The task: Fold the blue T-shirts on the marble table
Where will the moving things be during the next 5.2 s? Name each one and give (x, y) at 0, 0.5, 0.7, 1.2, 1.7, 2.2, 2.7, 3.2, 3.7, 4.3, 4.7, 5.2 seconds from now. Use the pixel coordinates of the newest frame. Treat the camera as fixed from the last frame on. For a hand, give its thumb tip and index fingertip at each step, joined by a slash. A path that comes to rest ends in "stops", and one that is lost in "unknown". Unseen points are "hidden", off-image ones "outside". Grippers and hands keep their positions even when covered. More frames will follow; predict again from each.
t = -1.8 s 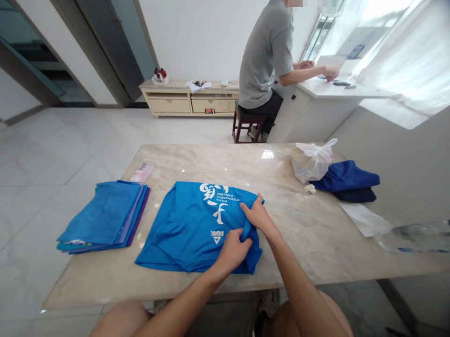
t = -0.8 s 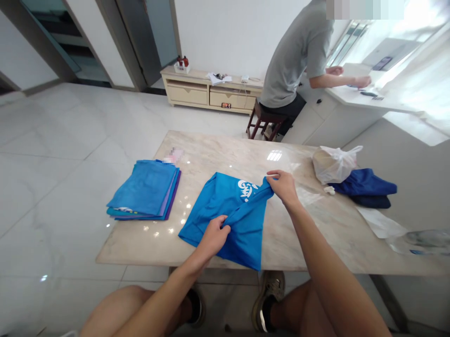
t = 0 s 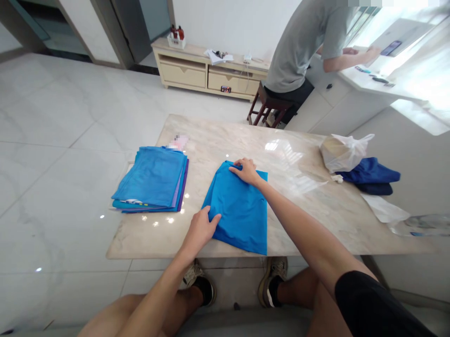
blue T-shirt with white print: (237, 208) (233, 202) (232, 202) (226, 210) (222, 211) (232, 216) (223, 214) (243, 214) (257, 211) (258, 194) (258, 186) (258, 185)
left hand: (218, 214)/(213, 209) (208, 206)/(205, 205) (203, 210)/(200, 212) (194, 214)/(185, 222) (192, 223)/(194, 221) (211, 202)/(199, 206) (209, 188)/(199, 199) (235, 204)/(224, 206) (257, 204)/(234, 208) (252, 178)/(242, 185) (244, 166)/(234, 173) (244, 164)/(236, 171)
right hand: (230, 168)/(232, 167) (238, 160)/(238, 159) (250, 165)/(253, 166) (231, 182)/(230, 173) (218, 200)/(217, 182) (249, 212)/(239, 204) (251, 199)/(255, 207) (266, 200)/(271, 209) (282, 192)/(281, 199) (287, 177)/(281, 185) (294, 169)/(285, 175) (296, 167)/(286, 173)

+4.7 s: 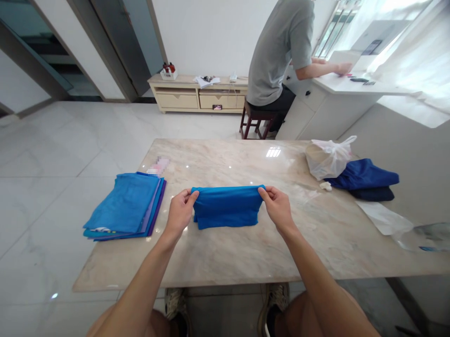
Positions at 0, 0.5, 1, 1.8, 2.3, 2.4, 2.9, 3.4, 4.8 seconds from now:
blue T-shirt with white print: (227, 206) (227, 205) (228, 215) (230, 208) (229, 203) (229, 205) (229, 221) (228, 228) (228, 228)
left hand: (202, 189)/(200, 194) (202, 187)/(204, 192) (194, 197)/(198, 200) (187, 194)/(188, 194) (185, 192)/(186, 195) (180, 193)/(185, 194) (183, 196)/(175, 196) (188, 208)/(187, 202) (228, 228)/(229, 208)
right hand: (258, 187)/(257, 191) (258, 185)/(256, 189) (270, 193)/(265, 193) (277, 188)/(276, 194) (277, 189)/(278, 195) (281, 192)/(280, 196) (275, 197)/(281, 202) (263, 201)/(260, 198) (233, 222)/(227, 207)

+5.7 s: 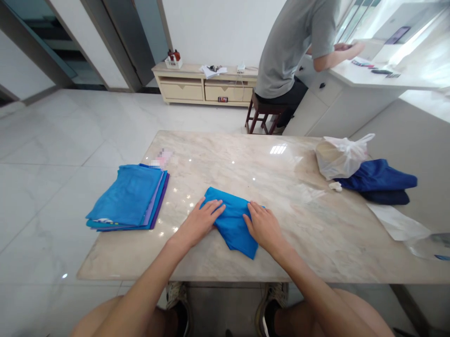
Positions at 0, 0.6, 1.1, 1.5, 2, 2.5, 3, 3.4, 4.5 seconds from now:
blue T-shirt with white print: (232, 220) (219, 209) (224, 211) (219, 274) (171, 326) (122, 177) (129, 195) stops
left hand: (213, 218)/(227, 207) (201, 217)/(195, 220) (216, 232)/(205, 237) outside/(194, 307) outside (27, 254)/(18, 246) outside outside outside
right hand: (244, 212)/(244, 208) (249, 224)/(248, 230) (234, 228)/(243, 241) (238, 311)/(243, 329) outside (104, 255)/(114, 265) outside/(299, 313) outside/(372, 329) outside/(371, 327)

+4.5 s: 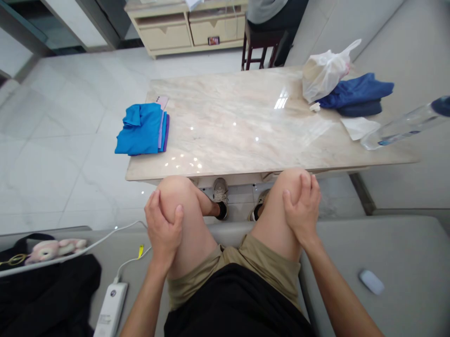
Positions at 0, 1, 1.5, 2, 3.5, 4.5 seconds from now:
left hand: (178, 205)/(157, 190) (194, 197)/(176, 179) (192, 198)/(177, 179) (196, 207)/(174, 184) (197, 227)/(176, 209) (207, 220)/(196, 199)
right hand: (285, 192)/(301, 174) (270, 188)/(279, 168) (278, 182)/(277, 171) (288, 185)/(297, 167) (258, 193)/(253, 185) (257, 187)/(257, 168)

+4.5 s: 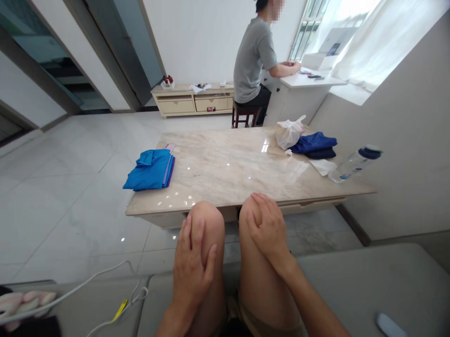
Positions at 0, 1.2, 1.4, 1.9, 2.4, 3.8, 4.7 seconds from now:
left hand: (208, 247)/(201, 223) (206, 229)/(198, 256) (220, 232)/(212, 254) (194, 251)/(190, 274) (174, 266)/(171, 277) (174, 241)/(195, 223) (186, 247)/(202, 229)
right hand: (250, 212)/(249, 197) (285, 232)/(282, 259) (273, 226)/(270, 250) (264, 257)/(269, 281) (268, 262)/(273, 287) (281, 248)/(283, 268) (262, 247)/(240, 232)

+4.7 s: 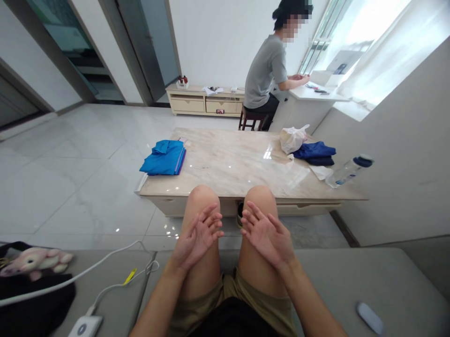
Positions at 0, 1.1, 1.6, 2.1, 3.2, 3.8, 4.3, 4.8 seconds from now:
blue T-shirt with white print: (163, 157) (167, 155) (164, 158) (163, 154) (233, 148) (225, 153) (231, 157) (230, 157)
left hand: (200, 213)/(213, 203) (162, 161)/(159, 154) (152, 142)/(151, 140) (171, 159)/(168, 156) (229, 140)/(227, 139) (223, 140)/(216, 142) (230, 143)/(226, 148) (226, 144)/(222, 148)

